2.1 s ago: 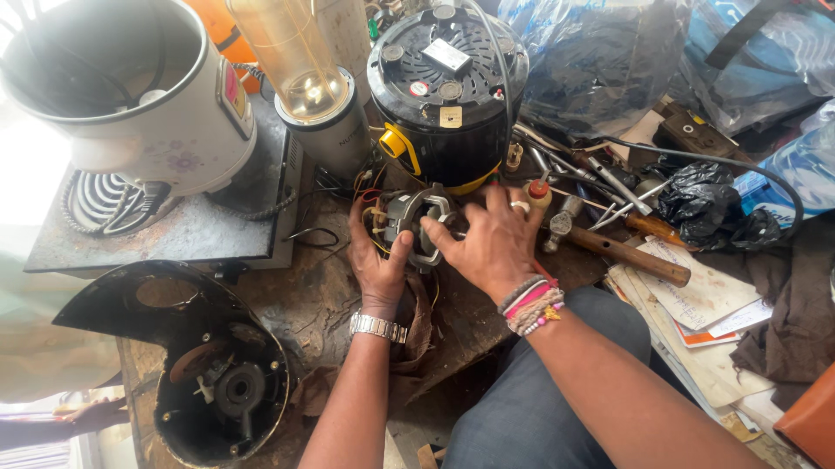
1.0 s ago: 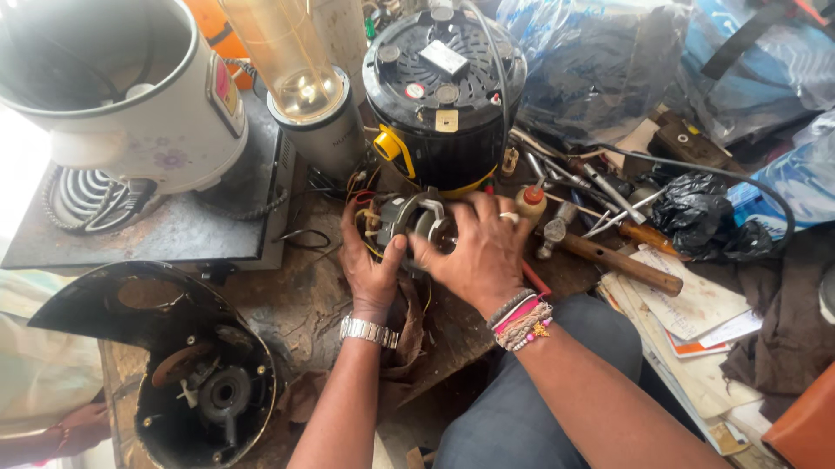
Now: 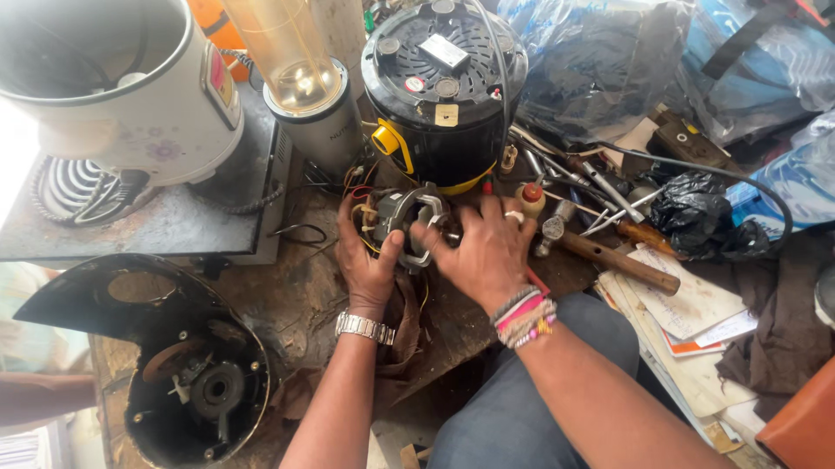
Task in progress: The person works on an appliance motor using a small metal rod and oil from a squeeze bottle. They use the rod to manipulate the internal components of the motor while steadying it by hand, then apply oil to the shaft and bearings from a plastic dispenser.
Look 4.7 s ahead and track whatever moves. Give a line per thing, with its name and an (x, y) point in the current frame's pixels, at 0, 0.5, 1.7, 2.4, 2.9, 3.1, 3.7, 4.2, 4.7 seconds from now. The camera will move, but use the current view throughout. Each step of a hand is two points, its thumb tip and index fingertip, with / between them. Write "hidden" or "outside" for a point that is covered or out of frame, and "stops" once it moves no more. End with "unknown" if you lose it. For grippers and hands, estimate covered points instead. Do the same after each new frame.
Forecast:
right hand: (410, 236)/(455, 202) (416, 245)/(450, 208) (414, 243)/(451, 206) (415, 237)/(460, 220) (409, 244)/(455, 213) (405, 241)/(449, 202) (405, 242)/(448, 200) (406, 237)/(455, 199) (418, 243)/(462, 218)

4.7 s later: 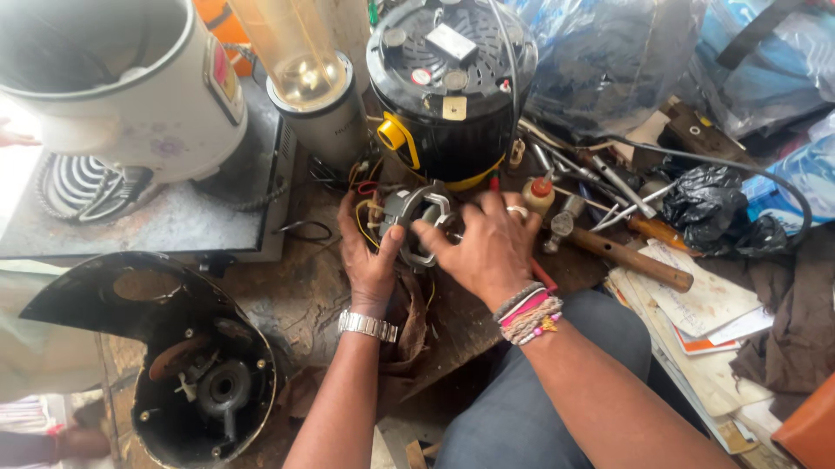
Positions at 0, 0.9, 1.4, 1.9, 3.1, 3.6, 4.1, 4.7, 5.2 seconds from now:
plastic oil squeeze bottle with red cap: (536, 198) (536, 198) (536, 198) (534, 198) (525, 218) (525, 217) (563, 194) (539, 206) (535, 207)
right hand: (422, 240)/(466, 215) (415, 234)/(464, 221) (537, 186)/(560, 166) (524, 221)/(559, 184) (505, 239)/(540, 190) (504, 239)/(539, 189) (551, 203)/(593, 161) (529, 215)/(558, 174) (525, 218)/(554, 173)

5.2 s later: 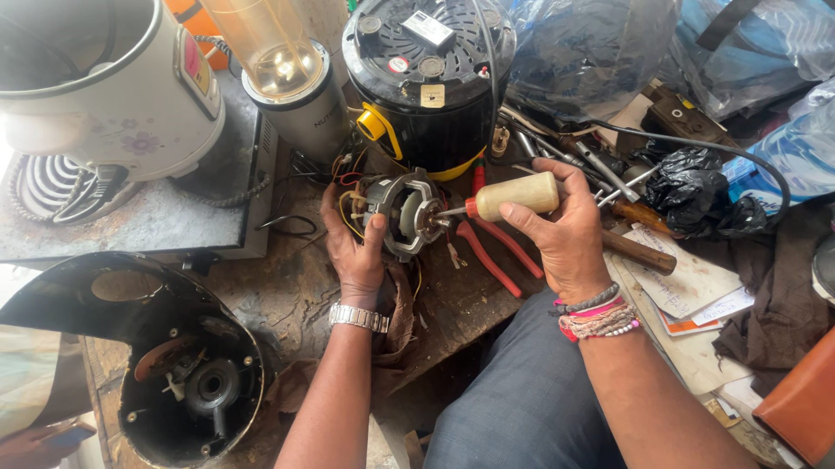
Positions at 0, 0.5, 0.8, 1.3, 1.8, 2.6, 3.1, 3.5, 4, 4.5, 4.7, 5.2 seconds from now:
plastic oil squeeze bottle with red cap: (517, 197) (507, 202) (524, 212) (502, 222) (503, 222) (513, 215) (503, 218) (500, 219) (507, 215) (505, 216) (511, 213) (534, 201)
left hand: (381, 216)/(332, 185) (381, 215)/(332, 184) (369, 207)/(330, 184) (365, 206)/(330, 184) (366, 205)/(331, 183) (368, 207)/(330, 184) stops
right hand: (507, 208)/(535, 163) (491, 219)/(522, 164) (508, 228)/(547, 172) (485, 242)/(520, 195) (486, 242)/(519, 195) (496, 231)/(533, 187) (486, 238)/(522, 191) (484, 237)/(520, 190) (491, 232)/(529, 185) (487, 233)/(525, 186) (492, 231)/(532, 185) (528, 214)/(562, 178)

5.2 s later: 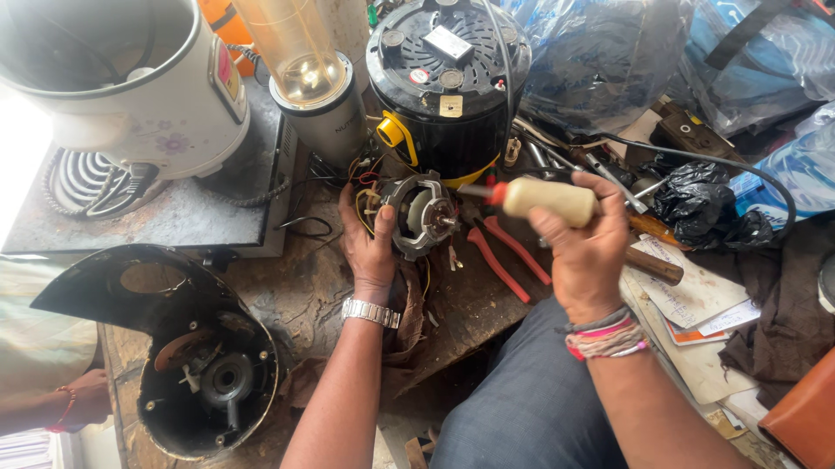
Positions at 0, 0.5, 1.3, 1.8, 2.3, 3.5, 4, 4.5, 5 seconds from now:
grey metal electric motor with wires: (414, 212) (414, 214) (422, 228) (414, 218) stops
plastic oil squeeze bottle with red cap: (548, 202) (558, 185) (541, 183) stops
left hand: (388, 208)/(348, 184) (388, 211)/(349, 185) (420, 240)/(362, 202) (419, 232)/(359, 194) (428, 241)/(367, 195) (426, 239)/(366, 194) stops
right hand: (540, 215)/(574, 182) (551, 195)/(595, 169) (433, 258)/(463, 204) (430, 249)/(460, 199) (435, 261)/(462, 199) (437, 249)/(463, 204) (439, 237)/(466, 201) (447, 229)/(476, 224) (439, 235)/(471, 220)

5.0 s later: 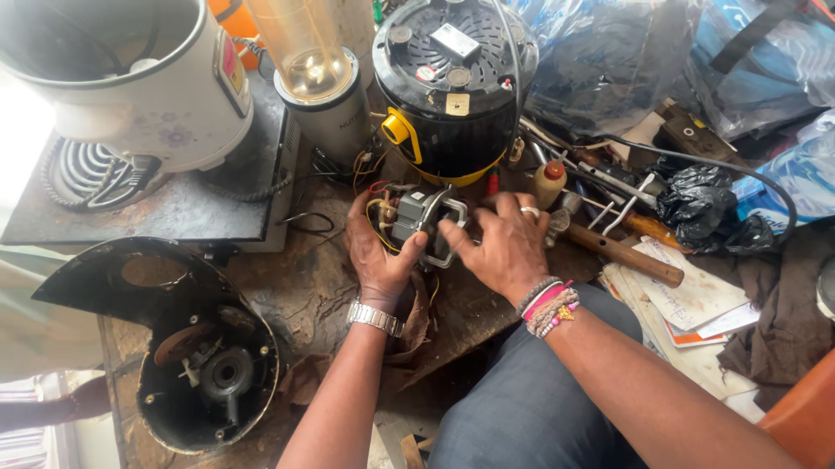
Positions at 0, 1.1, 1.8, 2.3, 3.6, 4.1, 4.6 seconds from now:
left hand: (429, 235)/(369, 192) (429, 233)/(369, 190) (436, 236)/(370, 192) (450, 250)/(370, 208) stops
right hand: (445, 234)/(477, 220) (447, 232)/(479, 220) (491, 201)/(502, 203) (498, 224)/(500, 212) (489, 215)/(491, 251) (496, 220)/(489, 242) (503, 207)/(497, 252)

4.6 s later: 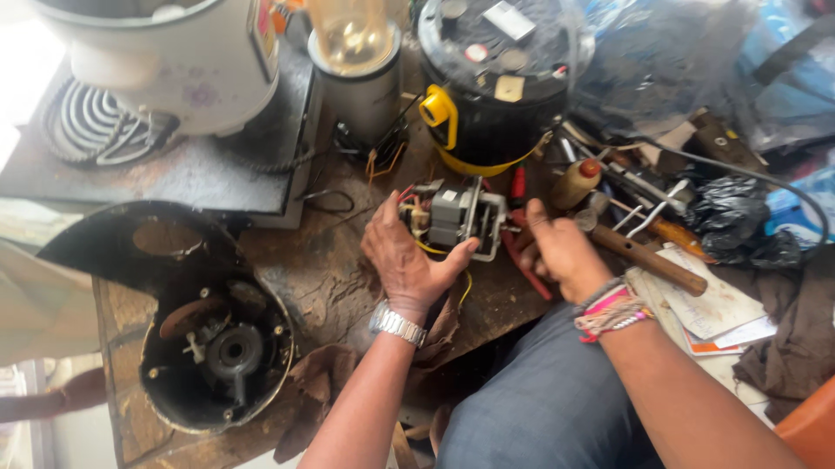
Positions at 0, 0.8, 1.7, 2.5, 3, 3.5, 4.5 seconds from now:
grey metal electric motor with wires: (453, 218) (454, 212) (449, 214) (455, 219) (461, 221) (464, 215) (471, 218)
plastic oil squeeze bottle with red cap: (574, 185) (574, 185) (572, 176) (608, 215) (581, 202) (527, 192) (609, 220)
left hand: (476, 242)/(392, 191) (477, 238)/(393, 184) (467, 242)/(377, 192) (481, 245)/(385, 192) (493, 241)/(391, 193) stops
right hand: (532, 203)/(519, 249) (521, 211)/(521, 247) (566, 202)/(608, 169) (581, 232)/(620, 196) (559, 227)/(601, 164) (522, 224)/(517, 153) (632, 224)/(624, 211)

